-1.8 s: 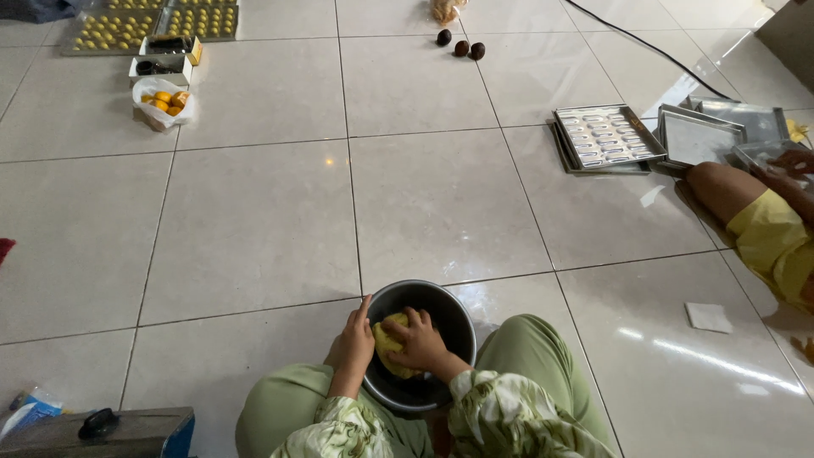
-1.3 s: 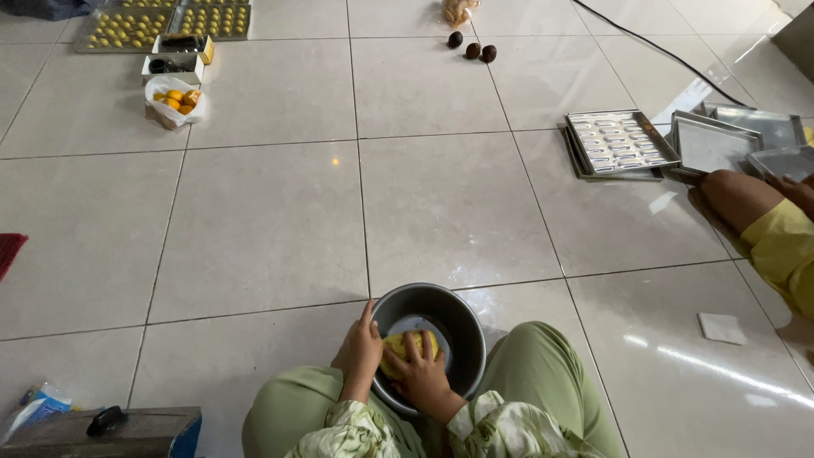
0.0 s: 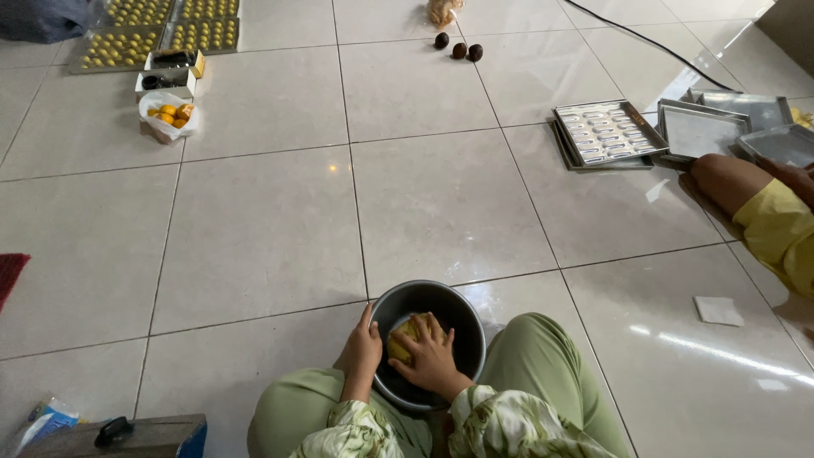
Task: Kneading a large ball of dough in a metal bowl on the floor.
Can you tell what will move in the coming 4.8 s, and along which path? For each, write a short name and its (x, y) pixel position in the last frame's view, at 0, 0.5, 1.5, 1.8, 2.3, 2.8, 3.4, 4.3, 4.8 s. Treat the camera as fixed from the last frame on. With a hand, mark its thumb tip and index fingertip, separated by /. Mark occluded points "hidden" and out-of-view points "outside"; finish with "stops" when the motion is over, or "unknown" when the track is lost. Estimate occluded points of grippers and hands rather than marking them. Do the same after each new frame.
right hand: (392, 363)/(393, 333) (395, 343)/(393, 319) (400, 365)/(399, 327) (409, 369)/(403, 331) (389, 367)/(390, 340) (396, 385)/(392, 353) (403, 383)/(391, 341) (395, 355)/(396, 327) (408, 375)/(401, 335)

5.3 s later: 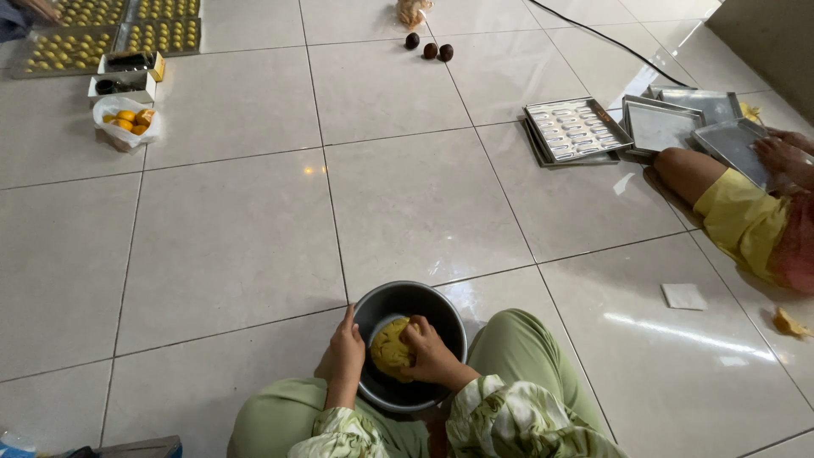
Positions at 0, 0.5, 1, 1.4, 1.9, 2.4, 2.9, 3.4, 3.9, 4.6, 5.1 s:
right hand: (404, 370)/(403, 336) (375, 345)/(375, 312) (391, 365)/(380, 326) (392, 374)/(381, 334) (402, 371)/(398, 336) (383, 336)/(393, 302) (390, 373)/(391, 339) (385, 373)/(377, 335) (398, 359)/(395, 327) (389, 369)/(380, 335) (406, 356)/(404, 327)

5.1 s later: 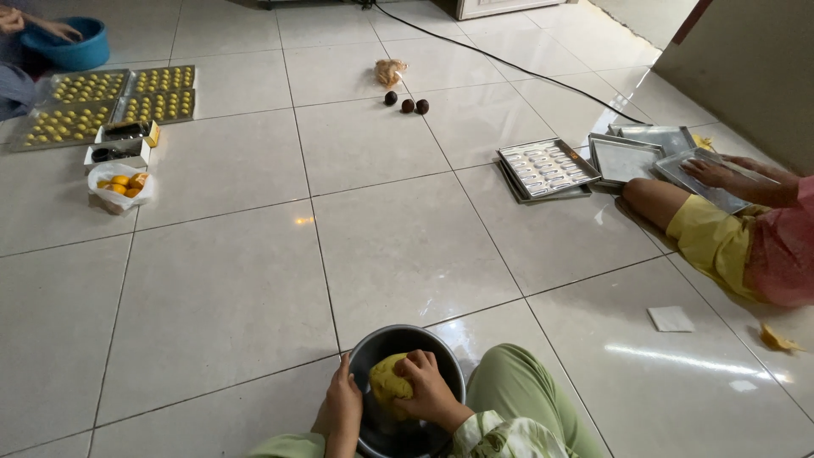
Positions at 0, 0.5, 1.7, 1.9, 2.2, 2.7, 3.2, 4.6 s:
yellow dough ball: (394, 383) (391, 393) (394, 404) (394, 402) (393, 385) (388, 384) (389, 389) (392, 399)
right hand: (399, 402)/(395, 371) (380, 403)/(391, 381) (393, 433)/(382, 394) (393, 414)/(392, 382) (400, 421)/(391, 386) (369, 415)/(366, 378) (380, 425)/(369, 385) (375, 425)/(374, 392)

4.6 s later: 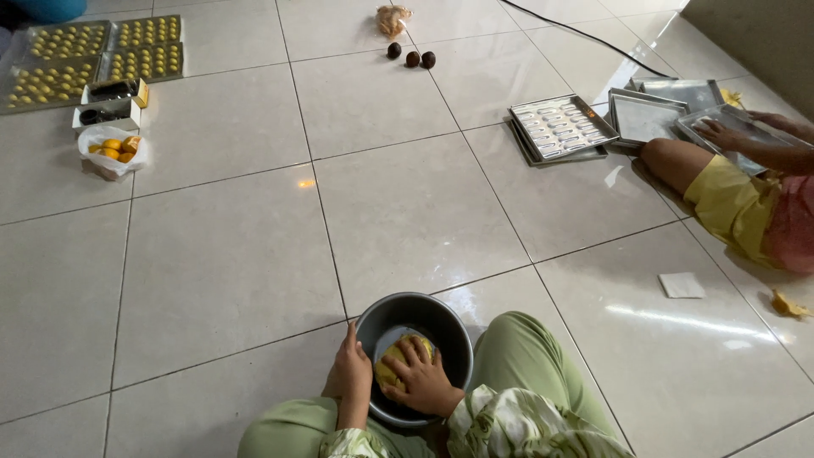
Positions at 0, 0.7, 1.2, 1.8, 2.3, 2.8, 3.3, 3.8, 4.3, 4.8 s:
left hand: (359, 347)/(352, 323) (360, 346)/(355, 321) (360, 348)/(354, 324) (433, 347)/(426, 328) (439, 370)/(431, 346) (432, 360)/(427, 331) (411, 351)/(403, 341) (433, 351)/(422, 330) (435, 345)/(426, 336) (437, 348)/(421, 330)
right hand: (386, 389)/(384, 357) (395, 391)/(386, 358) (400, 379)/(393, 354) (446, 331)/(446, 298) (453, 326)/(445, 299) stops

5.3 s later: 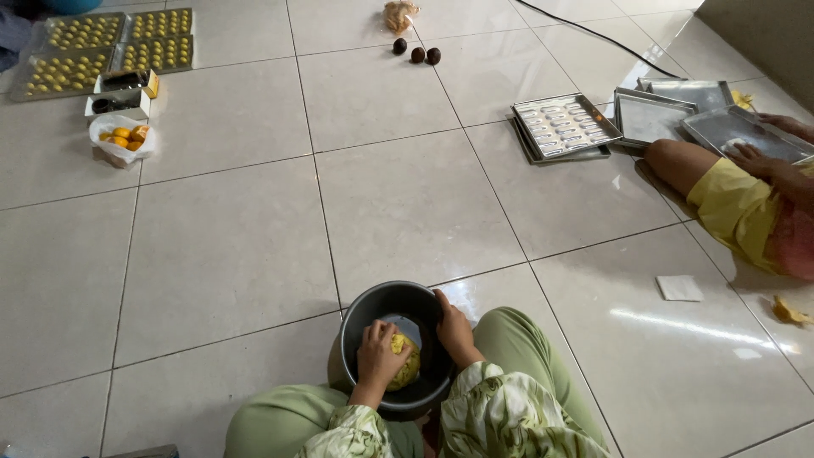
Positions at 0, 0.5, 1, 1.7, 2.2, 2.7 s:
yellow dough ball: (396, 360) (394, 346) (391, 339) (399, 343) (402, 343) (409, 331)
left hand: (402, 344)/(394, 335) (410, 360)/(399, 347) (426, 327)/(416, 322) (414, 348)/(403, 325) (404, 371)/(400, 341) (433, 329)/(417, 307)

